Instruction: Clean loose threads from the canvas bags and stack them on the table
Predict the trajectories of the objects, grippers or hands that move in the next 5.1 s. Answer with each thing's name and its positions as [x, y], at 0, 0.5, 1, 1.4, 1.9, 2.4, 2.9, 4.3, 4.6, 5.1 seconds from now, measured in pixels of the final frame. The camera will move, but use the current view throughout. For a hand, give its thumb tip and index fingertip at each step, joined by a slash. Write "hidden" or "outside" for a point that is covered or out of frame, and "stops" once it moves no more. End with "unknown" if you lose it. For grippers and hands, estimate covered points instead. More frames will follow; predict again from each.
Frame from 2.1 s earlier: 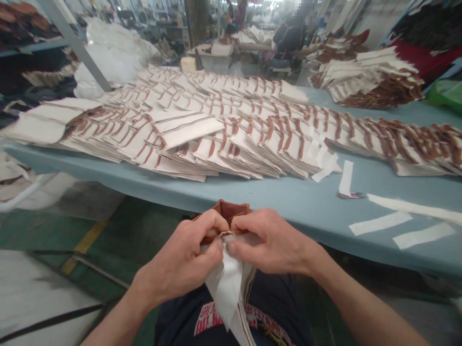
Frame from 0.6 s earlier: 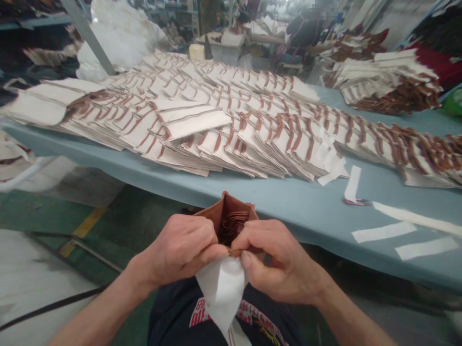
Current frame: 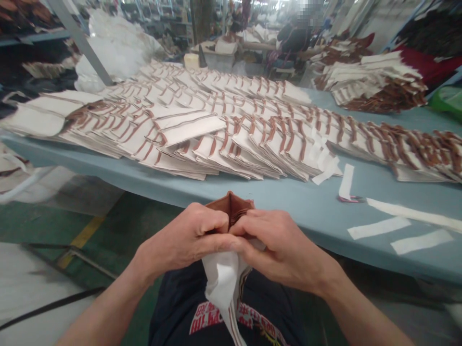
cream canvas bag with brown lining: [228, 267] [224, 247] [227, 257] [253, 267] [242, 262] [240, 275] [237, 275] [239, 279] [245, 279] [241, 279]
left hand: [247, 241]/[209, 247] [229, 269]/[202, 285] [185, 216]/[167, 240] [230, 216]/[245, 225] [241, 228]/[242, 245] [239, 228]/[238, 248] [235, 223]/[230, 249] [239, 231]/[229, 241] [234, 235]/[239, 249] [230, 233]/[232, 241]
right hand: [232, 240]/[235, 250] [244, 246]/[245, 249] [252, 239]/[263, 245] [260, 232]/[290, 230] [262, 230]/[257, 232] [243, 244]/[253, 241] [245, 235]/[249, 238] [242, 232]/[250, 242] [250, 231]/[245, 233] [250, 238]/[248, 246]

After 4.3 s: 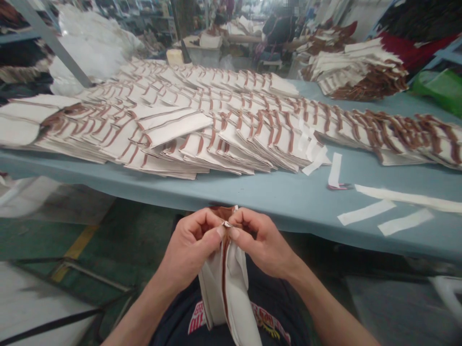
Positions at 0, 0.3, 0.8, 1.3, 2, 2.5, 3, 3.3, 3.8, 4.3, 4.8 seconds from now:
cream canvas bag with brown lining: [227, 277] [233, 277] [228, 277] [222, 275] [219, 270] [219, 275] [226, 273] [218, 274] [220, 262] [220, 273] [219, 276]
left hand: [225, 229]/[216, 240] [220, 233]/[226, 247] [216, 232]/[218, 240] [219, 231]/[220, 243] [220, 222]/[217, 241] [227, 232]/[222, 243] [224, 241]/[219, 255] [218, 236]/[212, 250] [208, 225]/[204, 233] [218, 227]/[212, 235] [214, 223]/[216, 232]
right hand: [229, 229]/[237, 238] [237, 228]/[231, 230] [236, 235]/[235, 243] [232, 235]/[233, 245] [225, 221]/[233, 225] [222, 224]/[226, 223] [237, 232]/[232, 242] [238, 229]/[238, 236] [223, 219]/[224, 227] [222, 232]/[231, 233] [225, 227]/[230, 233]

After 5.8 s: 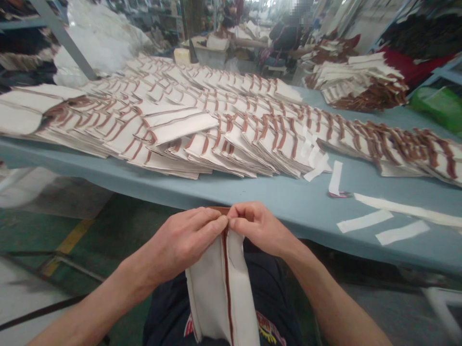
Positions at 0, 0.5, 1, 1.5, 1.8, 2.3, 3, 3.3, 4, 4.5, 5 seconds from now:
cream canvas bag with brown lining: [221, 279] [226, 276] [224, 273] [223, 268] [246, 256] [242, 265] [237, 269] [235, 271] [236, 270] [237, 271] [237, 274]
left hand: [221, 230]/[228, 227] [228, 235]/[218, 249] [228, 224]/[206, 243] [212, 217]/[189, 237] [216, 215]/[221, 219] [236, 226]/[236, 232] [221, 222]/[224, 231] [227, 235]/[226, 242] [226, 229]/[224, 238] [230, 227]/[235, 232] [226, 233]/[237, 231]
right hand: [230, 225]/[234, 231] [239, 241]/[238, 250] [232, 234]/[234, 245] [250, 235]/[257, 236] [249, 226]/[259, 235] [244, 229]/[252, 231] [235, 226]/[239, 230] [236, 232]/[242, 236] [237, 231]/[240, 237] [242, 230]/[241, 235] [237, 229]/[239, 233]

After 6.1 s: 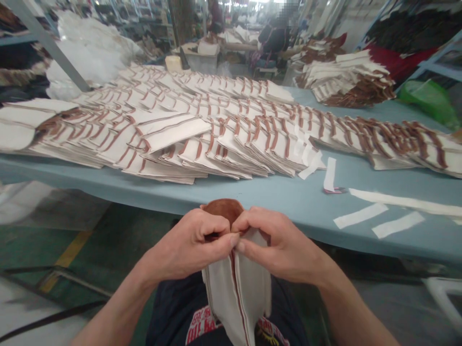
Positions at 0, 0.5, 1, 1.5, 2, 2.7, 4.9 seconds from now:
cream canvas bag with brown lining: [235, 277] [228, 269] [250, 266] [244, 265] [236, 271] [229, 271] hidden
left hand: [233, 234]/[208, 248] [211, 222]/[190, 244] [237, 233]/[242, 241] [232, 228]/[238, 236] [236, 236]/[231, 247] [232, 234]/[218, 249] unknown
right hand: [235, 241]/[236, 243] [257, 231]/[262, 235] [245, 240]/[255, 244] [244, 234]/[252, 240] [240, 245]/[248, 245] [236, 239]/[237, 242] [261, 251]/[265, 249]

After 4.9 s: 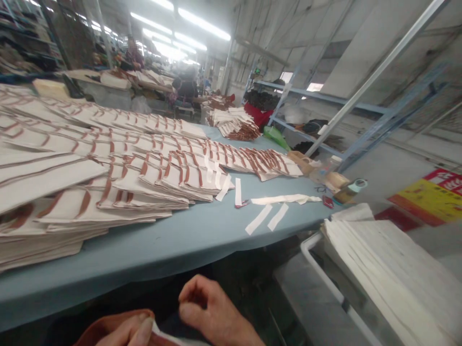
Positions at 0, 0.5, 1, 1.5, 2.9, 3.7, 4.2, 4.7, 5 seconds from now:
cream canvas bag with brown lining: hidden hidden [160, 327] outside outside outside outside outside outside
white fabric strip: [258, 219] [259, 216] [232, 231] [154, 281] [114, 316] [110, 310] [114, 319] [104, 323] [107, 307]
right hand: [179, 312]/[185, 305] [250, 222]/[253, 222] [237, 222]/[232, 227] [179, 254]/[177, 255] [104, 307]/[102, 332] [114, 303]/[109, 323] [166, 243]/[170, 257] [201, 245]/[207, 249] [122, 320]/[102, 320]

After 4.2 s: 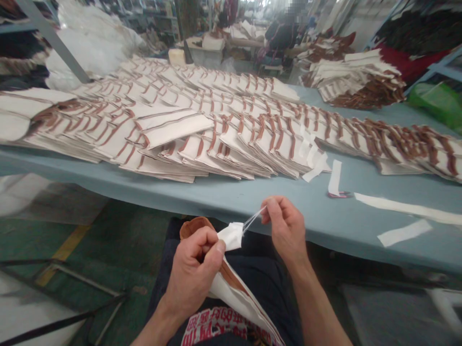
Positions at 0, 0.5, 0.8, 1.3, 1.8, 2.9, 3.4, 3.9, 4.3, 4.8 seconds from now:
cream canvas bag with brown lining: [230, 284] [226, 278] [226, 272] [225, 273] [220, 268] [212, 245] [211, 257] [215, 253] [214, 250] [214, 242]
white fabric strip: [230, 236] [222, 235] [228, 226] [230, 226] [234, 235] [228, 253] [224, 249] [225, 240] [221, 228] [219, 226]
left hand: [224, 243]/[213, 261] [216, 235]/[216, 251] [225, 234]/[228, 245] [213, 234]/[234, 233] [201, 230]/[203, 265] [212, 221]/[218, 231] [215, 222]/[213, 241] [217, 219]/[208, 242] [212, 218]/[212, 237] [217, 236]/[217, 231]
right hand: [268, 197]/[264, 211] [294, 214]/[294, 220] [240, 241]/[228, 233] [225, 229]/[222, 224] [237, 220]/[233, 226] [228, 229]/[228, 242] [223, 229]/[227, 240] [226, 223]/[228, 235] [223, 222]/[224, 233] [221, 225]/[220, 235]

